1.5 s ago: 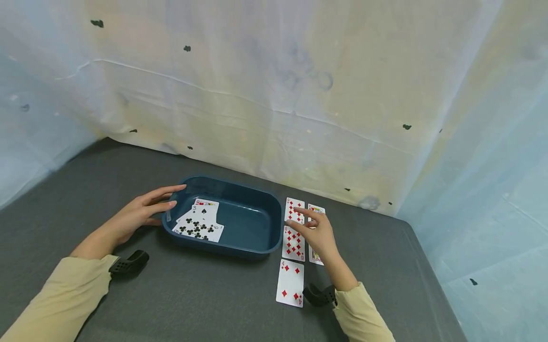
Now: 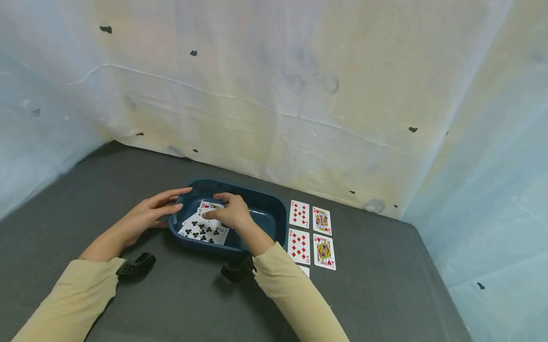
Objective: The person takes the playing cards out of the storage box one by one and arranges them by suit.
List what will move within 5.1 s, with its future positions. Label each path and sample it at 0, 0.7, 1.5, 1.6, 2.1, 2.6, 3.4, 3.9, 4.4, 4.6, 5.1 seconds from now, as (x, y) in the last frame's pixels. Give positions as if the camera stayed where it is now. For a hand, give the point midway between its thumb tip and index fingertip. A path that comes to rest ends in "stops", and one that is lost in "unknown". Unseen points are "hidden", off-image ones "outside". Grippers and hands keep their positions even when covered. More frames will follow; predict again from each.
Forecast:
queen of hearts card: (209, 207) (213, 208) (218, 210) (224, 211) (243, 206) (265, 214) (305, 253) (326, 281) stops
right hand: (203, 206) (203, 221) (223, 202) (229, 201) (247, 195) (269, 205) (308, 243) (324, 268) (324, 278) (323, 276) (311, 255)

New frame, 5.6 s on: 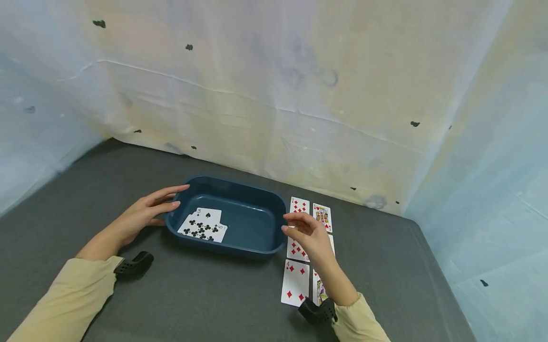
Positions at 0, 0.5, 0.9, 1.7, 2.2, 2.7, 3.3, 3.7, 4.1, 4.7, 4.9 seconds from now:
ten of clubs card: (199, 230) (199, 230) (199, 230) (199, 229) (209, 220) (237, 209) (274, 203) (297, 202) (317, 203) (332, 210) (336, 214)
right hand: (280, 223) (238, 206) (209, 208) (201, 230) (212, 215) (241, 205) (276, 200) (297, 200) (317, 203) (333, 211) (337, 213)

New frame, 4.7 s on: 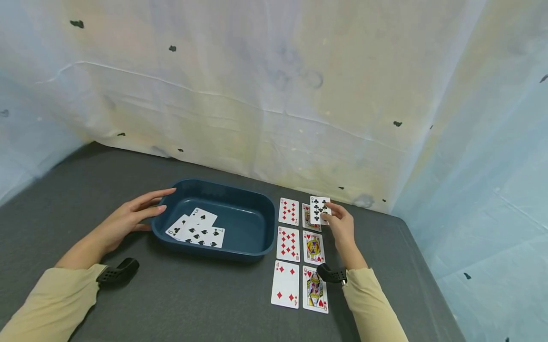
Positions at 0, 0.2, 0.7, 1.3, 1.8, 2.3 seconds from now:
ten of clubs card: (320, 210) (325, 213) (332, 218) stops
right hand: (321, 210) (325, 213) (333, 218) (330, 218) (301, 205) (277, 199)

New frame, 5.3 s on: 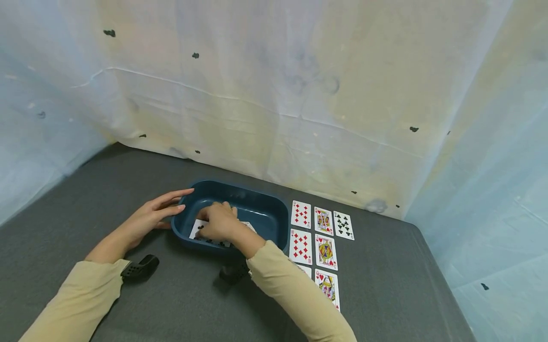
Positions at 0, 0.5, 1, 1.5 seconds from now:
six of clubs card: (201, 230) (219, 216) (240, 209) (274, 214)
right hand: (191, 228) (216, 199) (232, 201) (267, 205)

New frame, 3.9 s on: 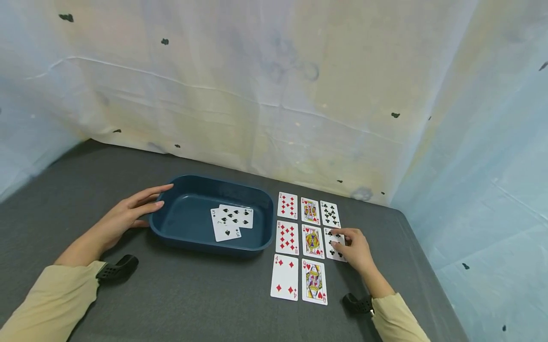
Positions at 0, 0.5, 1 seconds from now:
right hand: (330, 239) (324, 225) (300, 211)

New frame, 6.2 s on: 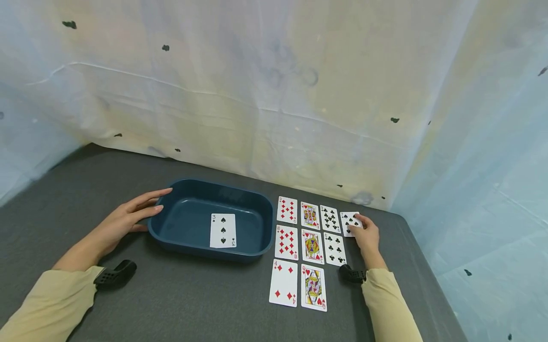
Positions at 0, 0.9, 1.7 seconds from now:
right hand: (351, 222) (333, 213) (294, 203)

